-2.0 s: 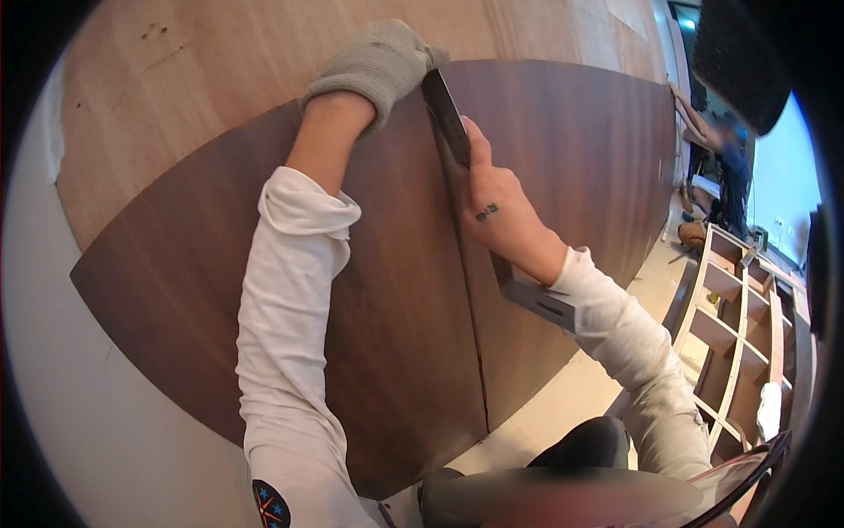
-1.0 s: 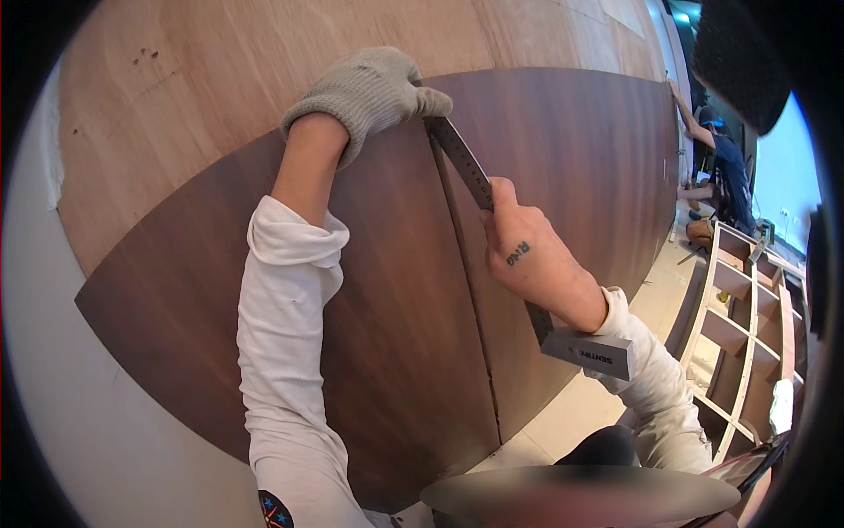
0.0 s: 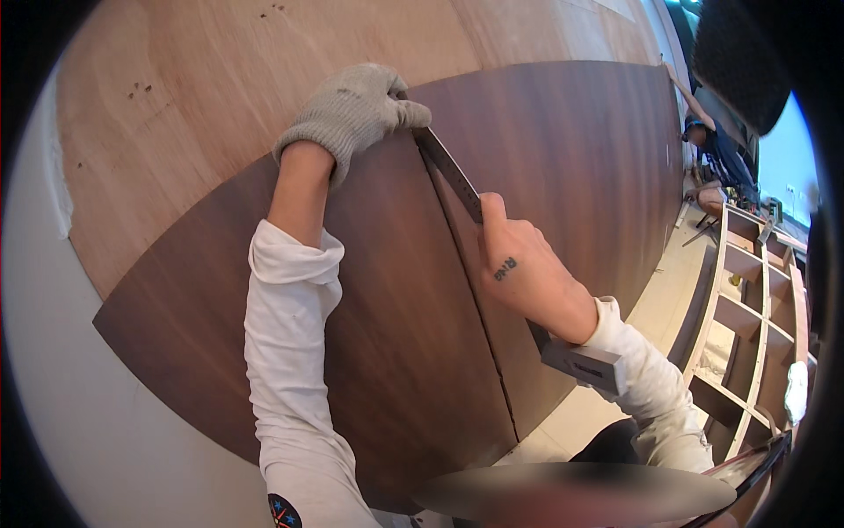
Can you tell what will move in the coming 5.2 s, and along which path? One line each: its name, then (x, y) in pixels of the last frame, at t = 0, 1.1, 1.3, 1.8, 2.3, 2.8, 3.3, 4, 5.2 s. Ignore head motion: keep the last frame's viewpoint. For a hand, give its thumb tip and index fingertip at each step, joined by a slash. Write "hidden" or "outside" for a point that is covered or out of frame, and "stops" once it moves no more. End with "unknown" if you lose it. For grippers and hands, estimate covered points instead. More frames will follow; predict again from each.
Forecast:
steel try square: (481, 224) (501, 254) (494, 213) (514, 255) (478, 243) (472, 246) (494, 264) (502, 269) (496, 296)
left hand: (425, 123)/(393, 107) (408, 88)/(390, 94) (401, 84)/(397, 81) (421, 135)/(412, 92) (418, 146)/(404, 72) (428, 157)/(432, 106) (422, 148)/(417, 136) (424, 135)/(433, 88) (463, 188)/(466, 151)
right hand: (492, 247)/(492, 223) (504, 273)/(500, 214) (505, 233)/(498, 196) (523, 268)/(522, 250) (490, 270)/(493, 251) (481, 262)/(486, 249) (506, 290)/(499, 272) (520, 309)/(528, 293) (501, 318)/(501, 294)

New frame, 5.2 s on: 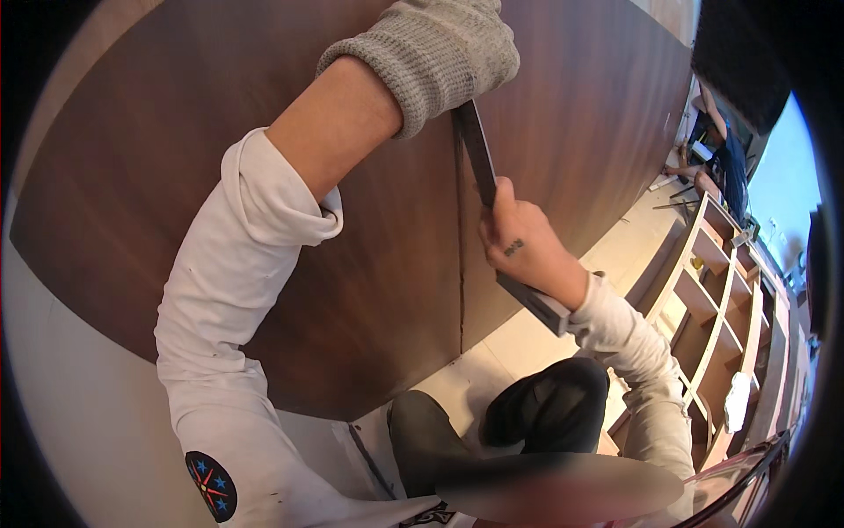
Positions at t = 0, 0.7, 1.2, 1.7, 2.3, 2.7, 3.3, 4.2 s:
steel try square: (487, 190) (499, 238) (481, 238) (489, 280) (491, 293) (487, 286) (484, 286) (493, 285)
left hand: (489, 56)/(498, 22) (483, 98)/(448, 55) (513, 99)/(459, 45) (507, 187)/(511, 158) (466, 218)/(472, 206) (482, 316)/(471, 304) (504, 312)/(491, 295) (507, 321)/(486, 308)
right hand: (488, 217)/(493, 189) (502, 264)/(502, 238) (481, 255)/(488, 231) (488, 293)/(493, 272) (489, 304)/(495, 282) (488, 316)/(496, 298) (478, 240)/(491, 245) (478, 245)/(494, 255)

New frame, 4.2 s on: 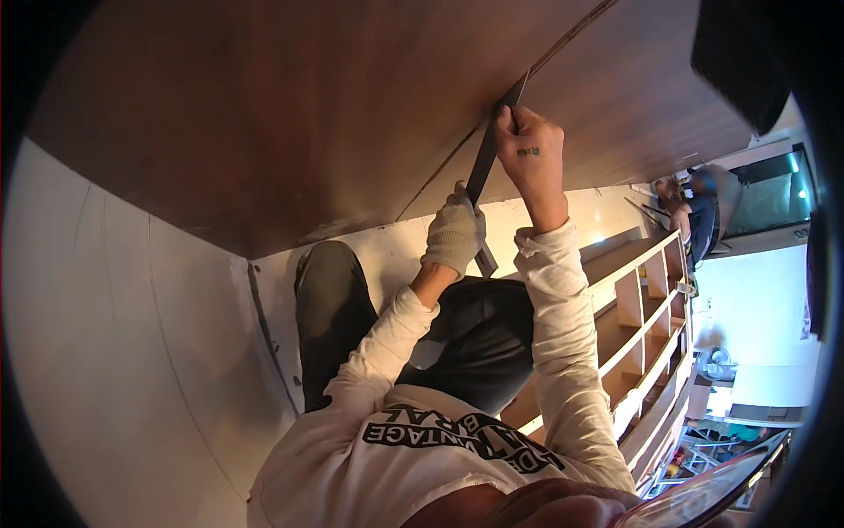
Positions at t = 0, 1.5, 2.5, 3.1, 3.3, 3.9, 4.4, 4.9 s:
steel try square: (484, 161) (461, 162) (472, 166) (473, 166) (468, 163) (464, 163) (460, 167) (458, 173)
left hand: (472, 207)/(454, 182) (448, 206)/(436, 195) (461, 207)/(449, 196) (461, 201)/(450, 193) (456, 198)/(445, 190) (454, 195)/(444, 189) (451, 199)/(441, 192) (449, 203)/(438, 197)
right hand: (504, 110)/(513, 130) (488, 119)/(498, 137) (493, 115)/(501, 132) (494, 117)/(503, 137) (492, 116)/(498, 137) (485, 113)/(493, 135) (481, 118)/(489, 136) (473, 141)/(483, 158)

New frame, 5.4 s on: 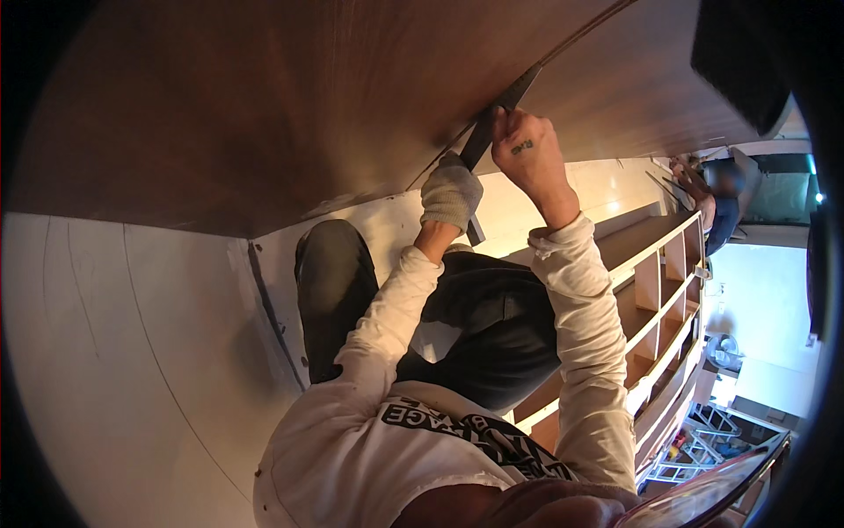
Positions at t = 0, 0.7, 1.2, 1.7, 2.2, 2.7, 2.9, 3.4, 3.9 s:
steel try square: (476, 148) (465, 155) (459, 150) (492, 178) (616, 205) (484, 198) (481, 196) (467, 184) (466, 177)
left hand: (464, 173)/(451, 161) (453, 176)/(447, 170) (451, 171)/(443, 165) (463, 191)/(457, 177) (469, 140)/(472, 118) (425, 115)/(452, 100) (413, 122)/(443, 110) (515, 76)/(558, 71) (489, 104)/(489, 99)
right hand: (497, 111)/(507, 133) (483, 128)/(495, 146) (475, 125)/(481, 140) (488, 196)/(495, 184) (586, 193)/(560, 195) (481, 216)/(484, 219) (471, 213)/(478, 198) (461, 200)/(473, 178) (454, 186)/(465, 168)

